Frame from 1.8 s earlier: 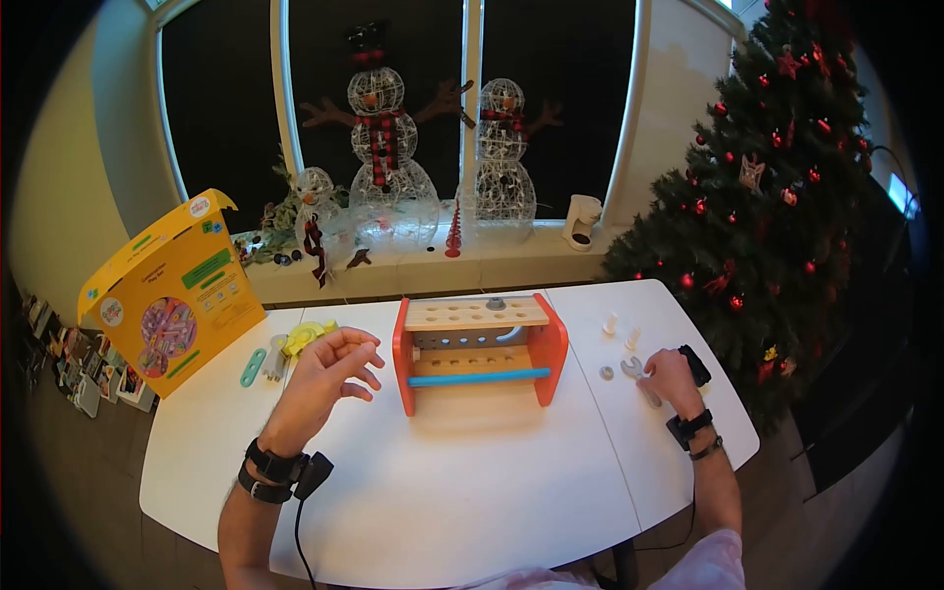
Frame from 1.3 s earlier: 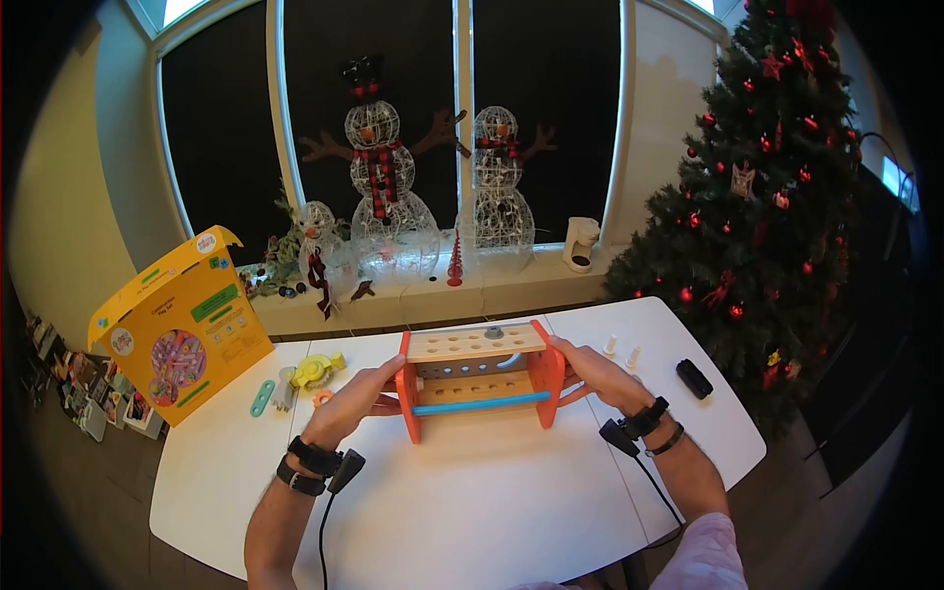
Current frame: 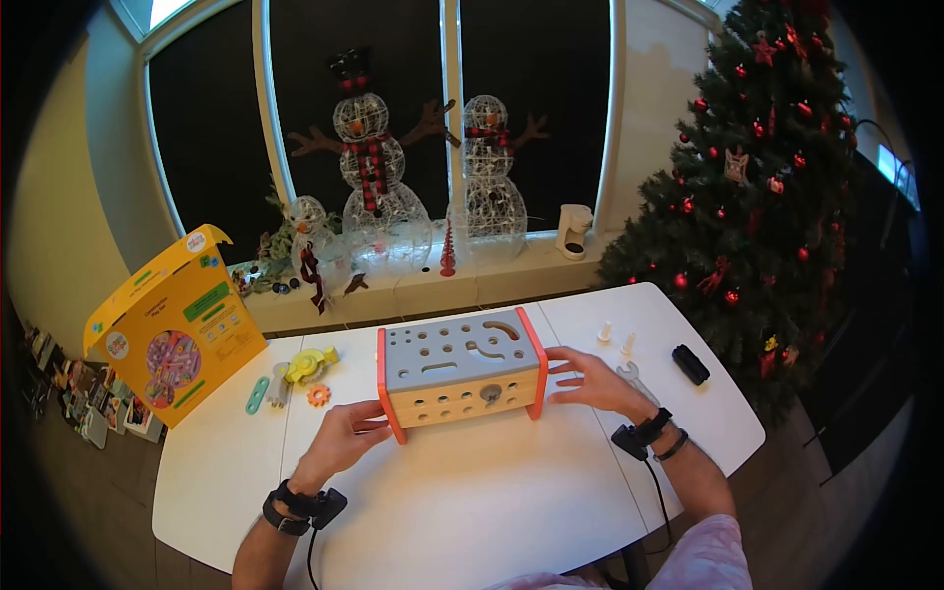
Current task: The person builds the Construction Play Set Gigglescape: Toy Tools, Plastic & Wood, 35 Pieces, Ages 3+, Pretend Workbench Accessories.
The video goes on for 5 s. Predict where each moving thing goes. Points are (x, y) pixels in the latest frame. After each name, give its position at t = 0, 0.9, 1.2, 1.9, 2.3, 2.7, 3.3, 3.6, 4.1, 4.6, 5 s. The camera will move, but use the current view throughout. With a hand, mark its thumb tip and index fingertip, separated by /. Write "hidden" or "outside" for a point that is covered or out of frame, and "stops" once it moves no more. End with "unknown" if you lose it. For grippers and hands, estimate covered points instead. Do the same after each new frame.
white toy bolt: (628, 345) (623, 337) (617, 336) (592, 370) (569, 399) (547, 418) (497, 438) (456, 432) (447, 418) (444, 412) (443, 410)
orange toy gear: (319, 395) (319, 395) (319, 395) (320, 393) (322, 404) (376, 422) (440, 404) stops
left hand: (391, 428)/(391, 404) (303, 403)/(301, 391) (305, 397)/(304, 389) (322, 397)/(308, 392) (320, 400)/(311, 395) (357, 414)/(355, 404) (426, 407)/(428, 394) (428, 405)/(429, 391) (417, 386)/(411, 373) (415, 383)/(407, 359) (416, 383)/(408, 358)
right hand: (551, 399)/(540, 357) (624, 337)/(627, 328) (619, 333)/(612, 328) (590, 374)/(580, 369) (569, 404)/(569, 393) (547, 425)/(542, 413) (502, 455)/(482, 434) (465, 455)/(451, 438) (444, 432)/(437, 392) (441, 419)/(445, 370) (441, 416)/(446, 370)

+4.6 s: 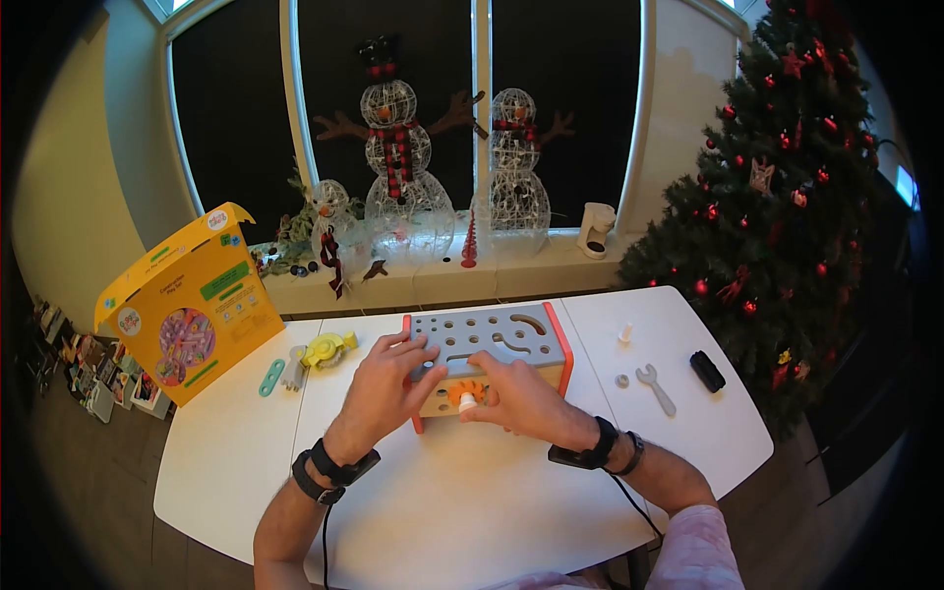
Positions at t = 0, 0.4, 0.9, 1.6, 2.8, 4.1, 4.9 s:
white toy bolt: (624, 336) (624, 336) (624, 336) (624, 336) (624, 336) (571, 311) (548, 333)
right hand: (464, 411)/(471, 362) (463, 408)/(471, 362) (488, 436)/(491, 404) (557, 421)/(559, 405) (610, 344)/(609, 339) (577, 315)/(573, 303) (548, 339)/(553, 320)

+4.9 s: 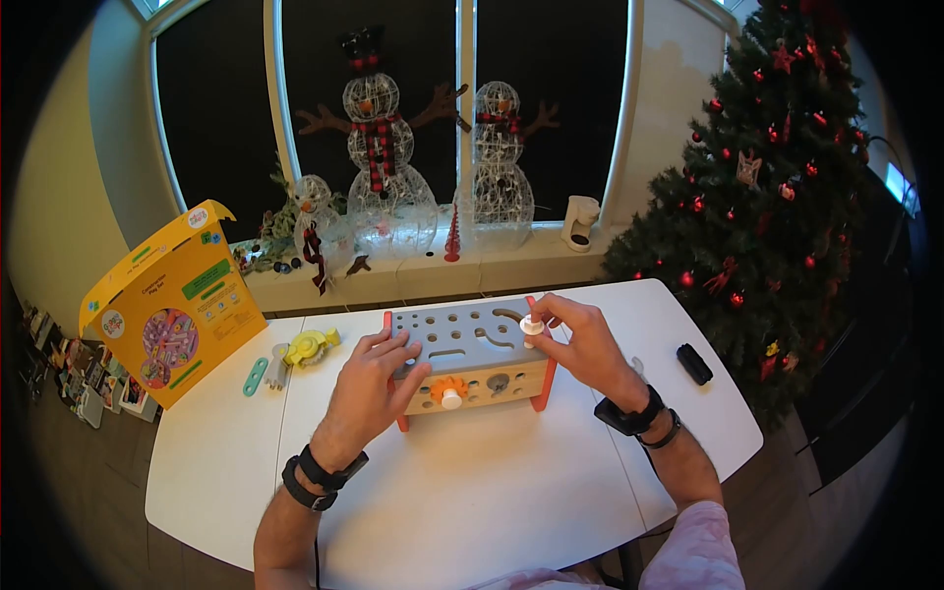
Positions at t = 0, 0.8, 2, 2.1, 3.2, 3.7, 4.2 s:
right hand: (531, 333)/(536, 314) (522, 340)/(533, 319) (526, 341)/(520, 308) stops

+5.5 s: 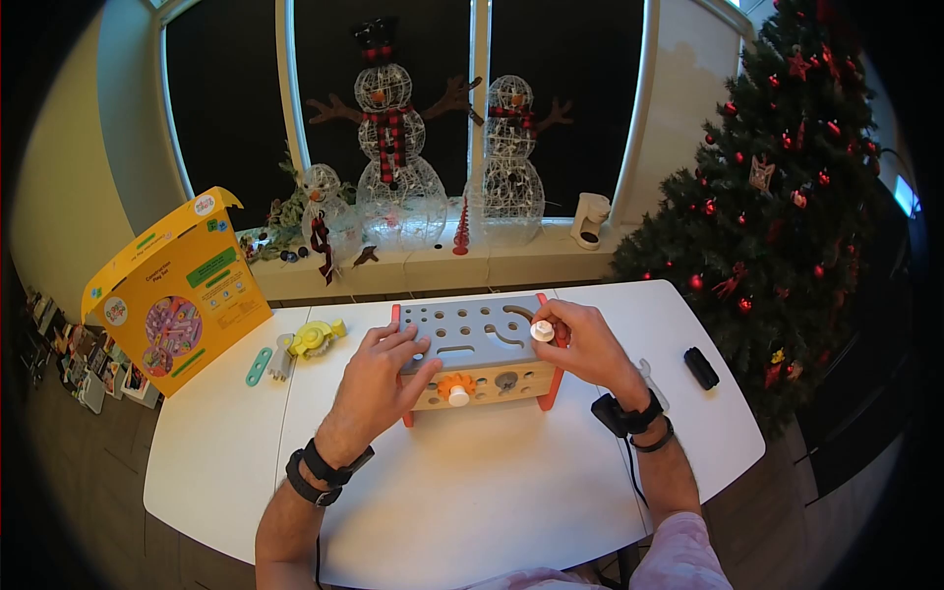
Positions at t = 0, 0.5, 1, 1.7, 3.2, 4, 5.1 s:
yellow toy saw with gray base: (311, 339) (311, 339) (311, 339) (311, 339) (311, 339) (309, 339) (408, 292)
right hand: (540, 339)/(543, 327) (536, 341)/(541, 323) (541, 342)/(541, 322) (592, 304)/(594, 276) (538, 377)/(537, 300) stops

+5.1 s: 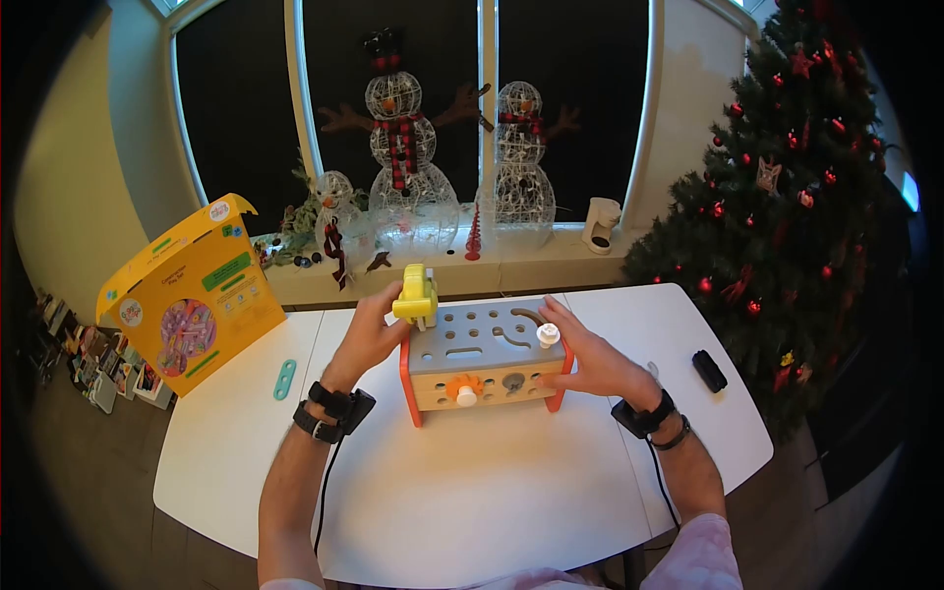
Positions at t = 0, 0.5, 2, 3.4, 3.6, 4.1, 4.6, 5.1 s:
yellow toy saw with gray base: (416, 295) (417, 296) (441, 314) stops
teal three-hole strip: (285, 379) (285, 379) (285, 379) (367, 374) (420, 387) (446, 371) stops
left hand: (410, 314)/(420, 287) (418, 314)/(420, 286) (425, 336)/(412, 326) (367, 388)/(364, 362) (425, 404)/(431, 369) (436, 388)/(437, 358) (435, 385)/(430, 362) (437, 385)/(431, 363)
right hand: (543, 379)/(544, 305) (543, 379)/(546, 302) (552, 330)/(546, 296) (535, 402)/(523, 371) (489, 395)/(479, 356) (484, 379)/(478, 356) stops

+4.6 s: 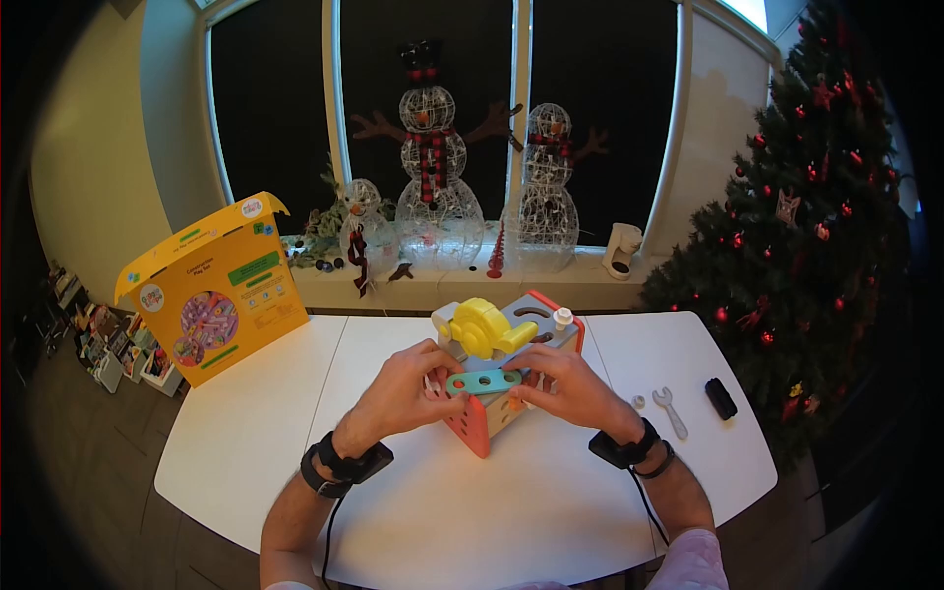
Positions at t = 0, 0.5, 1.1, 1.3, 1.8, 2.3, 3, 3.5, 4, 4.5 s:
gray toy wrench: (670, 413) (670, 413) (670, 413) (670, 413) (670, 413) (672, 412) (597, 443) (544, 414) (544, 400) (547, 399)
left hand: (463, 396)/(460, 374) (465, 397)/(460, 375) (469, 398)/(463, 374) (469, 398)/(463, 374) (424, 372)/(423, 347) (416, 364)/(412, 343) stops
right hand: (514, 389)/(509, 368) (515, 388)/(509, 367) (516, 389)/(509, 367) (519, 388)/(512, 365) (631, 355)/(625, 346) (670, 396)/(662, 390) (608, 435)/(628, 432) (555, 423)/(574, 421) (550, 410)/(570, 410) (601, 383)/(610, 383)

